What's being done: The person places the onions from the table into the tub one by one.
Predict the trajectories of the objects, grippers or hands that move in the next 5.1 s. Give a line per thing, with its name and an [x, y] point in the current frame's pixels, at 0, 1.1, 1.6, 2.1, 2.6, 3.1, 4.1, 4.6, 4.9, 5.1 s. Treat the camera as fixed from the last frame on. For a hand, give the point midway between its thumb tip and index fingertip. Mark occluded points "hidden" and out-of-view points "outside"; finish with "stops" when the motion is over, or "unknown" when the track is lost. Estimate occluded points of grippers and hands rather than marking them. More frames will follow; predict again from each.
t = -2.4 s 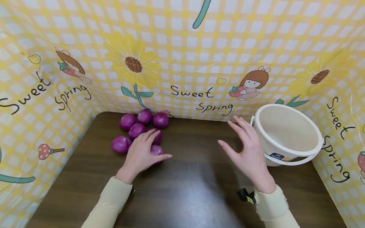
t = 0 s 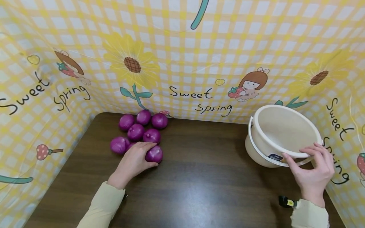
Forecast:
cream plastic tub with handle: [282, 137] [255, 134] [223, 137] [199, 143] [188, 156] stops
purple onion: [153, 155] [157, 143] [155, 138] [152, 132] [148, 128] [147, 125] [155, 124] [163, 127] stops
left hand: [152, 153] [154, 143] [152, 138] [149, 132] [145, 128] [143, 125] [150, 126] [158, 130] stops
right hand: [285, 151] [258, 150] [229, 155] [207, 166] [192, 186] [205, 168] [201, 178] stops

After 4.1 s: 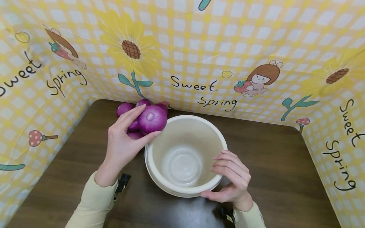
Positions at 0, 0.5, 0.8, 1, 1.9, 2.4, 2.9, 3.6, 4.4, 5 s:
purple onion: [152, 120] [161, 123] [160, 123] [160, 123] [166, 125] [171, 127] [178, 134] [187, 177] stops
left hand: [147, 121] [156, 125] [156, 125] [155, 124] [161, 126] [166, 129] [174, 135] [175, 136] [160, 126] [143, 119]

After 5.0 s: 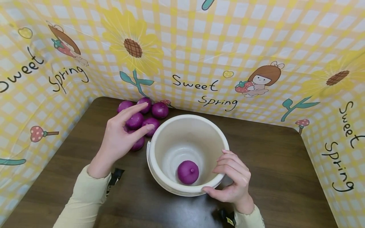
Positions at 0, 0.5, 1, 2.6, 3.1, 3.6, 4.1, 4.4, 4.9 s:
purple onion: [136, 142] [136, 142] [136, 142] [135, 140] [135, 139] [136, 139] [136, 136] [136, 132] [138, 127]
left hand: [145, 117] [140, 116] [139, 122] [135, 138] [134, 138] [134, 138] [134, 134] [134, 132] [135, 127]

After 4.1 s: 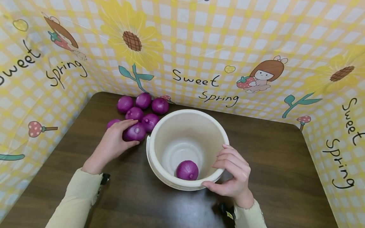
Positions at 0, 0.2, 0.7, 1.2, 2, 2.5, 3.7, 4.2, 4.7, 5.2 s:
purple onion: [135, 132] [135, 129] [137, 123] [139, 118] [145, 113] [150, 114] [162, 122] [170, 131] [174, 139] [193, 145]
left hand: [134, 131] [133, 128] [135, 123] [137, 118] [142, 115] [146, 117] [157, 126] [164, 134] [170, 140] [170, 139]

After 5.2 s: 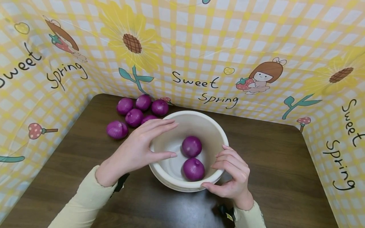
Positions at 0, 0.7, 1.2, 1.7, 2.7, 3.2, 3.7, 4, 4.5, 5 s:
left hand: [170, 140] [164, 130] [155, 121] [148, 114] [147, 112] [148, 114] [150, 118] [149, 119] [149, 120] [150, 122]

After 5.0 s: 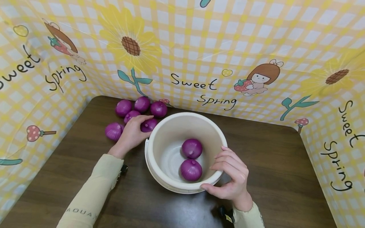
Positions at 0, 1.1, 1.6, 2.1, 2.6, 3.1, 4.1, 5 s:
purple onion: [150, 126] [152, 127] [150, 124] [149, 123] [149, 122] [149, 117] [149, 113] [149, 110]
left hand: [149, 124] [151, 126] [150, 123] [149, 122] [148, 121] [149, 117] [150, 114] [149, 111]

